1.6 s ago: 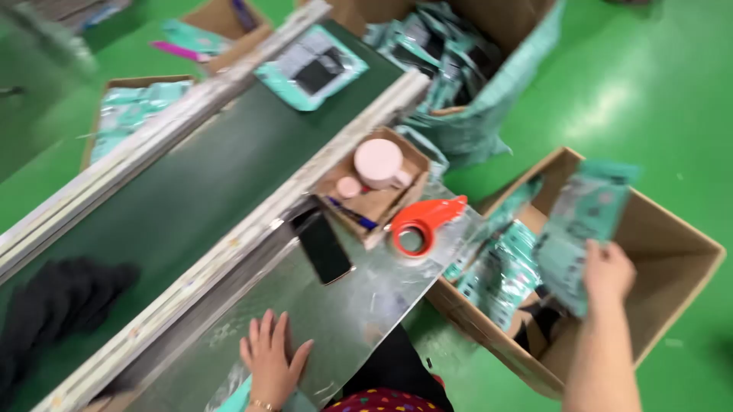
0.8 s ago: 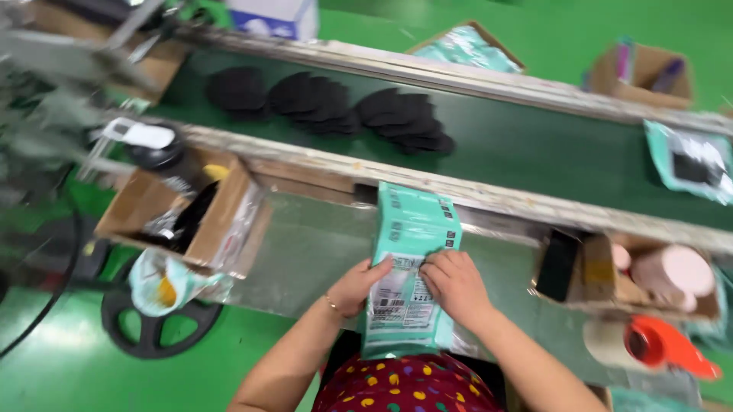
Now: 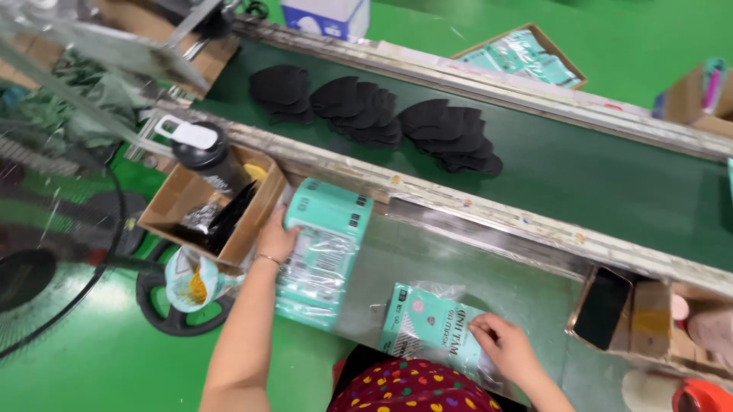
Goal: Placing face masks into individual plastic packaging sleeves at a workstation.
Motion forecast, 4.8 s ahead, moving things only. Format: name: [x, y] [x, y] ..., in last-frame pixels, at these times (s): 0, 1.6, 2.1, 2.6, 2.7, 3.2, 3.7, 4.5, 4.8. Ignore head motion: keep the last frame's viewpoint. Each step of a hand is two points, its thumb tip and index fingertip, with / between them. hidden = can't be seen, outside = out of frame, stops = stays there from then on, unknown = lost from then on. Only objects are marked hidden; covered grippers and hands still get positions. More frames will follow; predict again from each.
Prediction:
stack of teal plastic sleeves: [322, 252] [322, 228] stops
pink lidded mug: [715, 332] outside [654, 84] [640, 93] stops
bunch of black face masks: [450, 136] [450, 136] [450, 136] [450, 136] [450, 136] [453, 123] [465, 272] [464, 283] [469, 285]
teal plastic mask sleeve: hidden hidden hidden hidden hidden hidden hidden [319, 228] [335, 228]
right hand: [474, 330]/[474, 326] outside [673, 98]/[686, 68] [675, 94]/[678, 73] [661, 84]/[672, 62] [529, 296]/[522, 273] [473, 299]/[490, 250] [458, 299]/[460, 281] [461, 298]/[462, 283]

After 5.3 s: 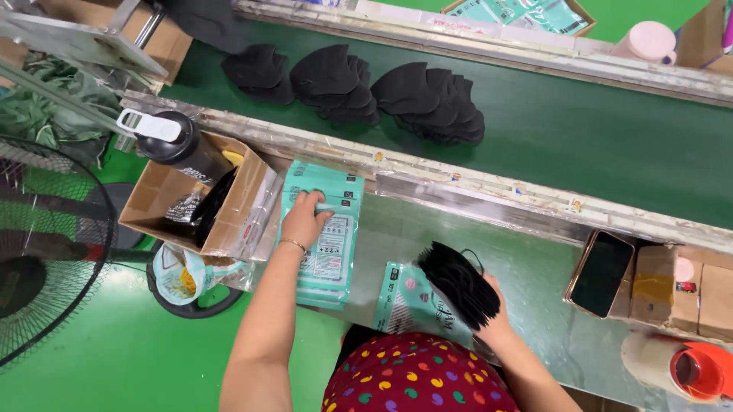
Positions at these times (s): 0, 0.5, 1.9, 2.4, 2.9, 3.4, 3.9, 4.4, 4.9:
bunch of black face masks: [460, 284] [462, 266] [453, 272] [460, 279] [441, 292] [456, 304] [542, 226] outside hidden
teal plastic mask sleeve: [322, 243] [395, 260] [431, 264] [424, 269] [433, 274] [461, 300] [554, 226] outside hidden
left hand: [330, 213]/[321, 201] [402, 284]/[413, 278] [449, 277]/[446, 243] [459, 247]/[454, 243] [461, 249]/[460, 246] [476, 282]/[476, 278] [426, 259]/[429, 245] unknown
right hand: [456, 301]/[458, 284] [451, 281]/[448, 267] [437, 295]/[441, 269] [440, 299]/[447, 288] [459, 298]/[455, 282] [473, 287]/[471, 278] [597, 280]/[586, 279] [679, 386]/[692, 378] [686, 391]/[694, 388]

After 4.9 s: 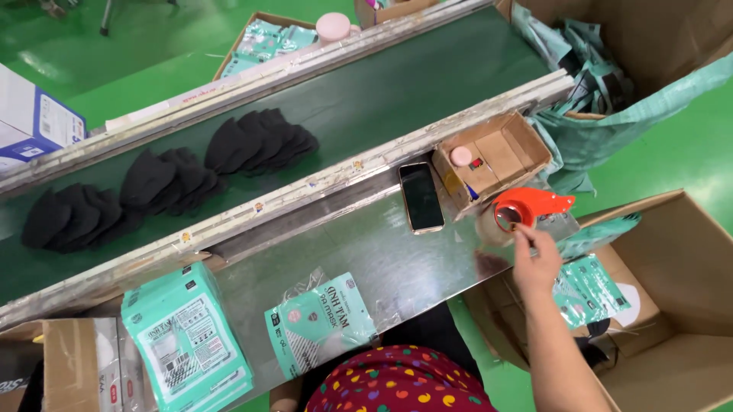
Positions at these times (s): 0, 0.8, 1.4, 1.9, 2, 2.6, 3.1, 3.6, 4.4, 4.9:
bunch of black face masks: [261, 142] [261, 142] [261, 142] [261, 142] [261, 142] [261, 142] [261, 142] [328, 206] [318, 312] [321, 281]
left hand: [300, 394]/[293, 383] [297, 390]/[272, 369] outside outside/[261, 387] [280, 409]/[268, 383] outside [237, 218]/[216, 193] [311, 223]/[326, 203] [264, 315]/[262, 292] [176, 323]/[164, 323]
right hand: [518, 234]/[521, 228] [388, 298]/[382, 289] [376, 315]/[370, 307] [313, 366]/[299, 362] [300, 376]/[280, 370] [321, 315]/[308, 304] [344, 302]/[338, 286] [347, 245]/[355, 207] [324, 298]/[310, 276] [333, 296]/[320, 278]

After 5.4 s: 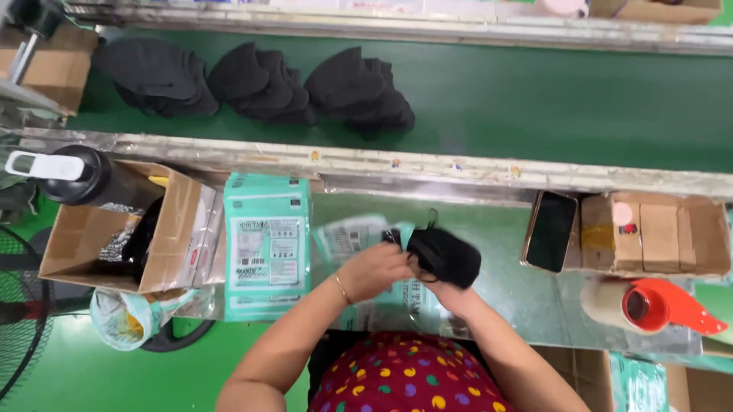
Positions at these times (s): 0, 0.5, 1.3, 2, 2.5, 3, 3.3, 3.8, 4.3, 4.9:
bunch of black face masks: [444, 256] [404, 276] [421, 279] [423, 278] [425, 278] [412, 280] [420, 285] [422, 284] [472, 216] [654, 118]
bunch of black face masks: [360, 90] [360, 90] [360, 90] [360, 90] [360, 90] [360, 90] [360, 90] [360, 90] [360, 90] [515, 247]
teal plastic mask sleeve: [361, 240] [390, 281] [408, 275] [415, 274] [411, 275] [410, 277] [413, 282] [416, 280] [481, 216] [657, 110]
left hand: [392, 280]/[409, 275] [407, 246]/[404, 247] [427, 259]/[427, 251] [426, 254]/[424, 247] [421, 255]/[424, 249] [417, 253]/[413, 245] [425, 258]/[420, 250] [428, 258]/[423, 254] [449, 183]/[446, 167] [470, 236]/[502, 221]
right hand: [421, 270]/[421, 254] [422, 287]/[416, 276] [428, 264]/[426, 253] [431, 262]/[430, 252] [426, 265]/[424, 253] [438, 261]/[427, 254] [424, 275]/[428, 248] [433, 270]/[434, 265] [521, 242]/[516, 239] [498, 244]/[522, 212]

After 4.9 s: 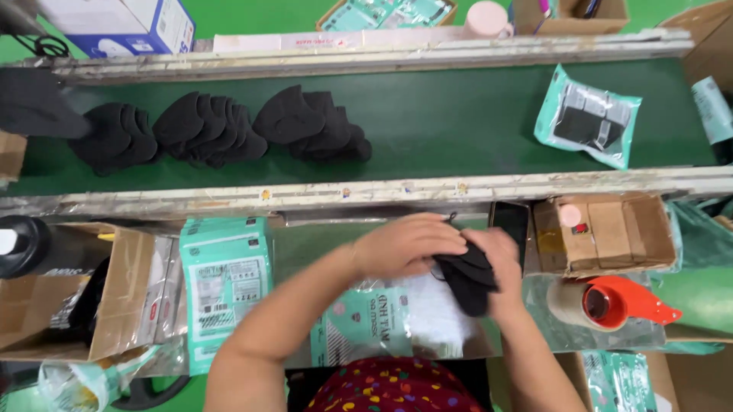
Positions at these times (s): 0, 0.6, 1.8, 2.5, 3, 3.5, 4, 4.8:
bunch of black face masks: [465, 272] [389, 311] [401, 274] [352, 313] [365, 322] [387, 279] [583, 114] [583, 114]
bunch of black face masks: [312, 125] [312, 125] [312, 125] [312, 125] [312, 125] [312, 125] [415, 127] [405, 285]
teal plastic mask sleeve: hidden [220, 295] [314, 282] [347, 301] [361, 316] [396, 282] [589, 111] [589, 111]
left hand: [424, 263]/[451, 246] [361, 291]/[373, 265] [356, 305]/[355, 282] [362, 259]/[354, 264] [380, 288]/[377, 284] [381, 244]/[382, 234] [418, 152]/[424, 137] [368, 294]/[379, 264]
right hand: [455, 267]/[471, 234] [399, 305]/[403, 276] [378, 301]/[375, 289] [380, 320]/[373, 286] [391, 294]/[392, 278] [439, 275]/[438, 273] [464, 275]/[482, 251] [396, 304]/[401, 262]

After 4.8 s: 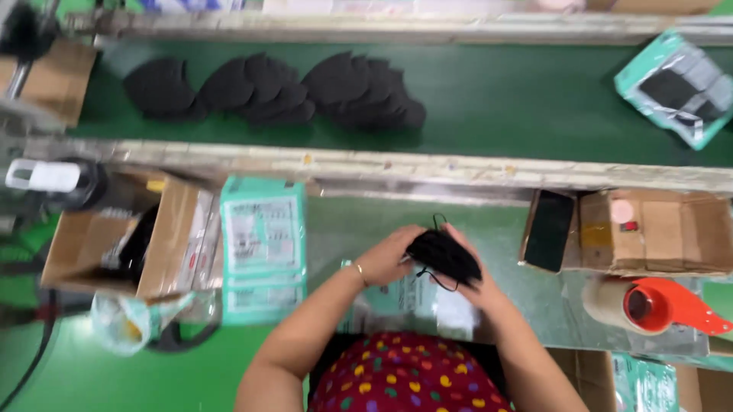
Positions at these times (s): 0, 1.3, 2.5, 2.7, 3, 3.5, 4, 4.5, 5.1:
bunch of black face masks: [443, 256] [449, 243] [398, 280] [395, 269] [405, 283] [406, 274] [655, 86] stops
bunch of black face masks: [363, 92] [363, 92] [363, 92] [363, 92] [363, 92] [363, 92] [454, 90] [505, 255] [422, 254]
teal plastic mask sleeve: [263, 232] [357, 245] [387, 270] [399, 262] [403, 277] [405, 269] [655, 78] stops
left hand: [408, 259]/[424, 231] [389, 268]/[401, 263] [413, 241]/[413, 238] [409, 241]/[403, 235] [422, 255]/[418, 250] [425, 245]/[416, 243] [473, 125]/[460, 83] [453, 249]/[483, 218] [399, 253]/[405, 214]
right hand: [435, 272]/[446, 232] [430, 256]/[429, 245] [411, 281]/[405, 272] [430, 267]/[432, 251] [427, 258]/[426, 255] [432, 258]/[439, 256] [531, 233]/[524, 220] [490, 257]/[502, 230] [427, 275]/[443, 237]

